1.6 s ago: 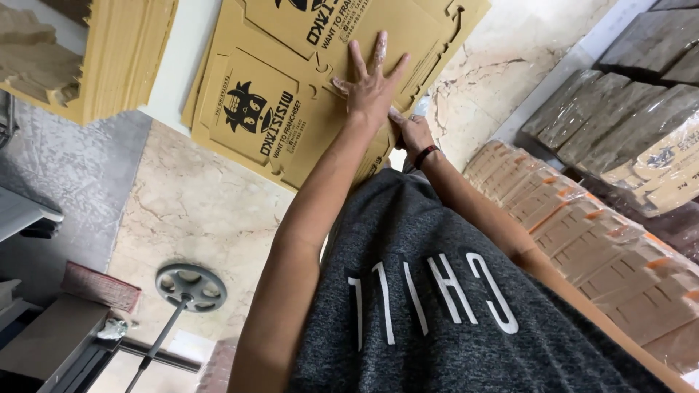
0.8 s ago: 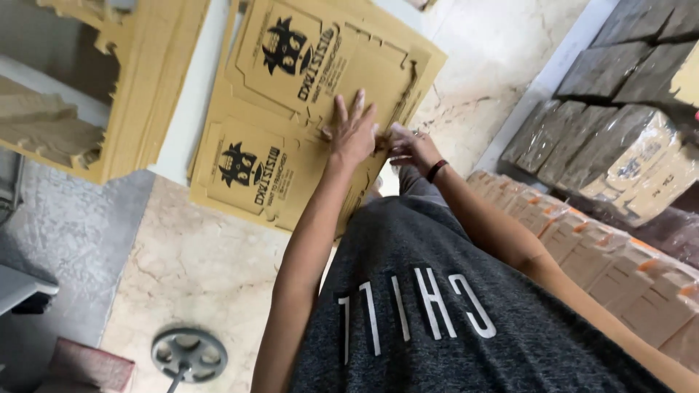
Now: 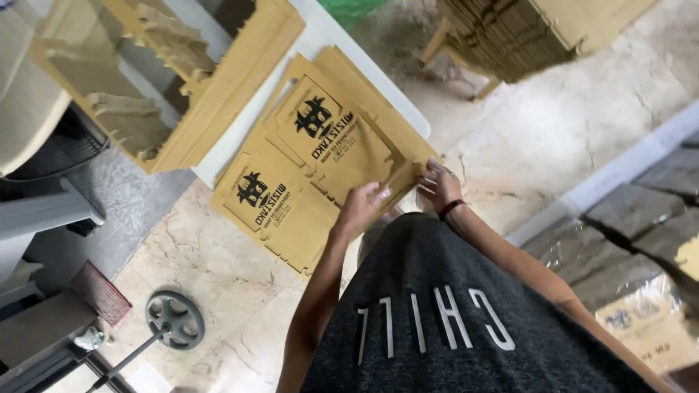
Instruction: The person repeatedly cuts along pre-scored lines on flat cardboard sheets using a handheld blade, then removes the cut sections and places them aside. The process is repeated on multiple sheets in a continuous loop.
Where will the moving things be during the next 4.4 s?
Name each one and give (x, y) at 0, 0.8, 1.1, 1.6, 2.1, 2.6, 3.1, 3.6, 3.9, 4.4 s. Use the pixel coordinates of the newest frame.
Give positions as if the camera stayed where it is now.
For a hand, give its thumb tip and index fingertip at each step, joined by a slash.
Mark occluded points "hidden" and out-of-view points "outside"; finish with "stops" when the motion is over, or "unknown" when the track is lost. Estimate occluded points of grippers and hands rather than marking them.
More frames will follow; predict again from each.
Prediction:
printed cardboard box blank: (347, 142) (365, 146) (437, 85) outside outside outside stops
die-cut cardboard sheet frame: (315, 177) (283, 186) (295, 181) (300, 173) (302, 176) (299, 183) (305, 177) (295, 179) (305, 182) (315, 183)
left hand: (390, 197)/(385, 187) (360, 220)/(359, 209) (397, 200)/(396, 194) (393, 183)/(396, 184) (394, 189)/(394, 189) (400, 202)/(381, 182) (304, 261)/(302, 270) (292, 271)/(290, 270) (300, 269)/(297, 266) (300, 271)/(277, 263)
right hand: (428, 158)/(428, 164) (426, 142)/(434, 146) (545, 73)/(550, 72) outside outside outside (407, 198)/(410, 189) (360, 233)/(345, 216) (359, 217)/(366, 218) (351, 213)/(359, 223)

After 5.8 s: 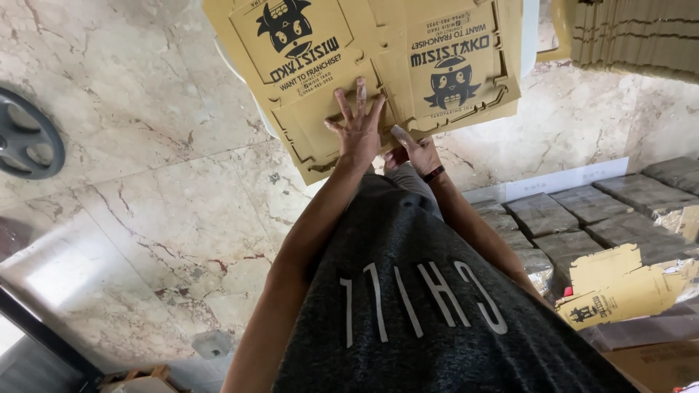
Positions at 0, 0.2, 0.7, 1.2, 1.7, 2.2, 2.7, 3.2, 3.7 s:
die-cut cardboard sheet frame: (377, 60) (379, 54) (372, 47) (372, 43) (369, 52) (372, 47) (374, 46) (377, 40) (383, 45)
printed cardboard box blank: (311, 82) (317, 80) (314, 85) (321, 74) (318, 82) (312, 81) (315, 86) (321, 82) (325, 85)
left hand: (363, 130)/(381, 98) (358, 130)/(376, 96) (296, 112)/(285, 66) (276, 101)/(274, 85) (274, 99)/(275, 94) (275, 115)/(270, 88) (281, 118)/(271, 92) stops
right hand: (389, 136)/(389, 135) (395, 132)/(391, 146) (400, 124)/(397, 144) (404, 118)/(403, 138) (401, 127)/(400, 140) (524, 64)/(537, 57) (500, 40)/(519, 27) outside outside

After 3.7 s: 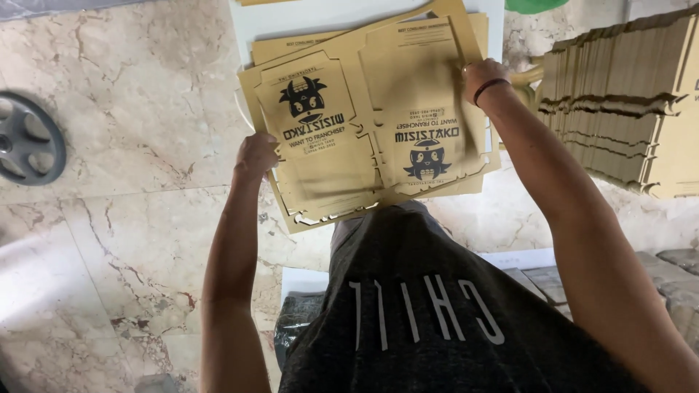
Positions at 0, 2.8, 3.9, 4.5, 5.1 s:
die-cut cardboard sheet frame: (371, 118) outside stops
printed cardboard box blank: (319, 142) (314, 32) (357, 151) outside outside
left hand: (273, 163)/(275, 142) outside (314, 94)/(325, 77) outside (688, 11)/outside

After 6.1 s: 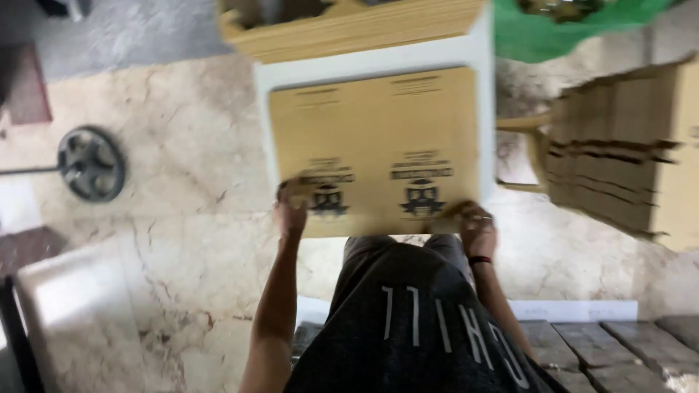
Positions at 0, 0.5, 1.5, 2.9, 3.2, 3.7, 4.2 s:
printed pre-scored cardboard sheet: (374, 153) (365, 152) (355, 148) (353, 163) (356, 171) (366, 164) (377, 157)
left hand: (313, 196)/(292, 183) (307, 197)/(298, 187) (300, 197)/(294, 185) (274, 207)/(270, 192) (284, 234)/(275, 214) (363, 219)/(347, 188) (427, 229)/(453, 185)
right hand: (460, 214)/(473, 208) (456, 209)/(475, 201) (466, 202)/(475, 201) (437, 226)/(442, 231) (445, 230)/(448, 237) (449, 234)/(446, 236) (437, 234)/(438, 243)

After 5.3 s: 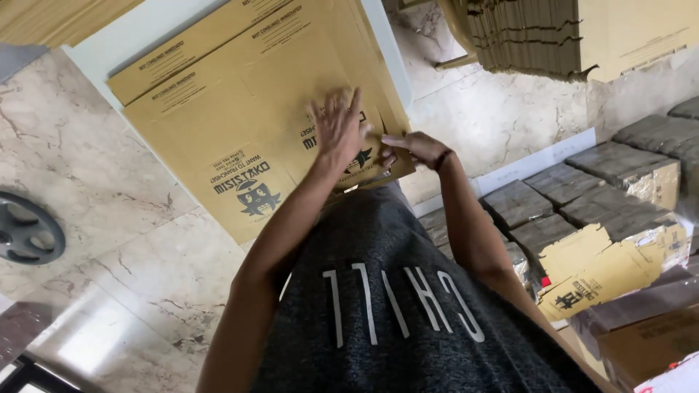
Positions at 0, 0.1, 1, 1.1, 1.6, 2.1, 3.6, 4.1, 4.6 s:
left hand: (368, 131)/(359, 88) (363, 123)/(356, 64) (362, 81)/(322, 26) (346, 82)/(322, 24) (346, 92)/(336, 32) (343, 94)/(336, 33) (331, 7)/outside (339, 7)/outside (322, 2)/outside
right hand: (378, 135)/(388, 148) (371, 124)/(381, 145) (368, 93)/(368, 114) (366, 95)/(370, 117) (371, 85)/(369, 102) (365, 76)/(369, 101) (329, 10)/(340, 28) outside/(342, 23) (325, 3)/(336, 22)

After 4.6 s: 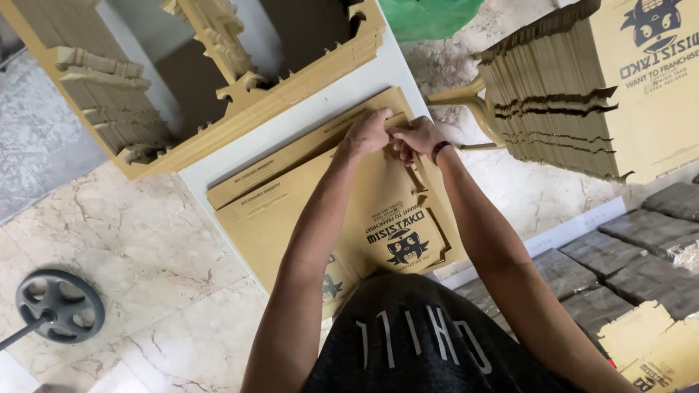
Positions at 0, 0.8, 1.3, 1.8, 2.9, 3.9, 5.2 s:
printed pre-scored cardboard sheet: (333, 213) (332, 215) (324, 228) (336, 214) (330, 227) (330, 229) (330, 245)
left hand: (388, 135)/(394, 120) (386, 134)/(387, 105) (291, 260)/(257, 251) (301, 313)/(290, 308) (334, 295)/(340, 265) (320, 298)/(322, 256) (262, 304)/(278, 301)
right hand: (391, 137)/(399, 149) (394, 144)/(396, 155) (467, 203)/(481, 198) (399, 274)/(396, 271) (352, 287)/(360, 287) (314, 321)/(317, 320) (285, 312)/(321, 312)

